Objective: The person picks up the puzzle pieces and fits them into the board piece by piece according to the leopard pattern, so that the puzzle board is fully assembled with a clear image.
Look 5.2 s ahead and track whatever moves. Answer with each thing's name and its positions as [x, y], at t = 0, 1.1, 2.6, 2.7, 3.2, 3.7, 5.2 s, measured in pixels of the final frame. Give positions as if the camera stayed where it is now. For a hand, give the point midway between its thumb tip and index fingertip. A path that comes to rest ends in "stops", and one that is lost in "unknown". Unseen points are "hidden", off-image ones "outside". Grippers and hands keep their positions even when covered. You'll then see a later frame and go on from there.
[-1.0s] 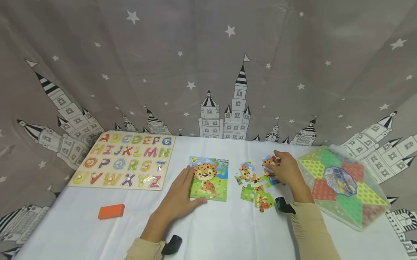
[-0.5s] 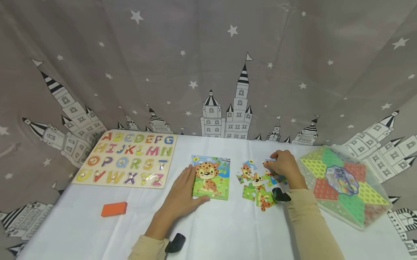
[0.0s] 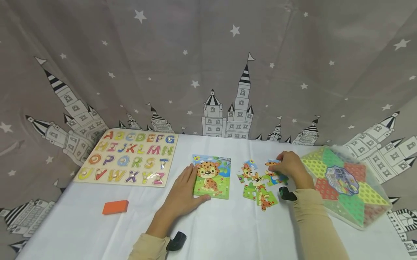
puzzle piece with leopard forehead: [272, 165] [272, 164] [217, 165] [216, 165] stops
puzzle piece with leopard ear and sky: [249, 167] [249, 167] [249, 167] [249, 167] [249, 167] [246, 164] [205, 159]
right hand: [265, 165] [265, 163] [208, 163] [211, 162] [243, 164] [243, 161] [195, 159]

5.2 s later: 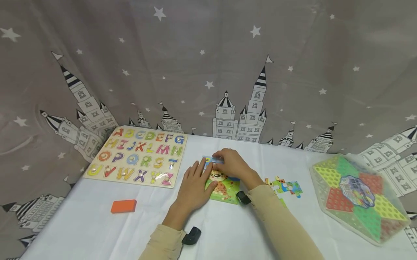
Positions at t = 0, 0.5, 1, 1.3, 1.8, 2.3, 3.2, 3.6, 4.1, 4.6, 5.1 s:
puzzle piece with leopard cheek: [253, 181] [253, 181] [253, 181] [253, 181] [253, 181] [233, 172] [213, 174] [213, 174] [211, 176] [211, 176] hidden
puzzle piece with leopard face: [267, 185] [267, 185] [267, 185] [267, 185] [267, 185] [267, 185] [267, 185] [267, 185] [267, 186] [269, 181] [217, 169]
right hand: [204, 161] [212, 166] [227, 164] [246, 177] [245, 180] [227, 170] [202, 174] [208, 174] [255, 184] [256, 178] [212, 168]

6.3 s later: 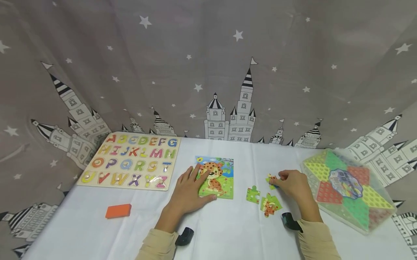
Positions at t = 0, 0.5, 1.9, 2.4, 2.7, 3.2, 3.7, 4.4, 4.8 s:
green puzzle piece with orange patch: [272, 181] [269, 179] [223, 173] [224, 175] stops
blue sky puzzle piece: [285, 184] [285, 184] [285, 184] [285, 184] [286, 183] [287, 182] [288, 183] [234, 166] [228, 165]
right hand: [266, 178] [261, 180] [212, 171] [215, 173] [248, 171] [277, 182] [277, 185] [228, 163] [217, 163]

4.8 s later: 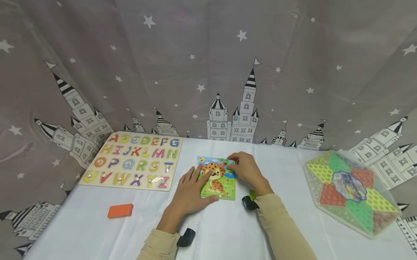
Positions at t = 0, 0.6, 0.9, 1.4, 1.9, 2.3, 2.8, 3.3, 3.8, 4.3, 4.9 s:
green grass puzzle piece: [253, 195] [253, 195] [253, 195] [254, 196] [234, 188] [204, 185] [203, 187] stops
right hand: [219, 163] [218, 165] [229, 171] [245, 194] [226, 181] [196, 177] [193, 180] [194, 182] [257, 198] [262, 210] [264, 210]

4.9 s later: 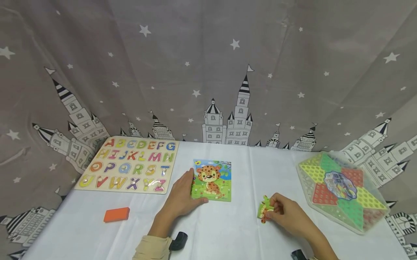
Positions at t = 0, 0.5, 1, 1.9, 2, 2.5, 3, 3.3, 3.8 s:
puzzle piece with leopard body: [265, 212] [261, 208] [246, 196] [209, 190] stops
right hand: [259, 211] [254, 202] [238, 189] [199, 186] [199, 186] [198, 187] [214, 186] [256, 194] [261, 205]

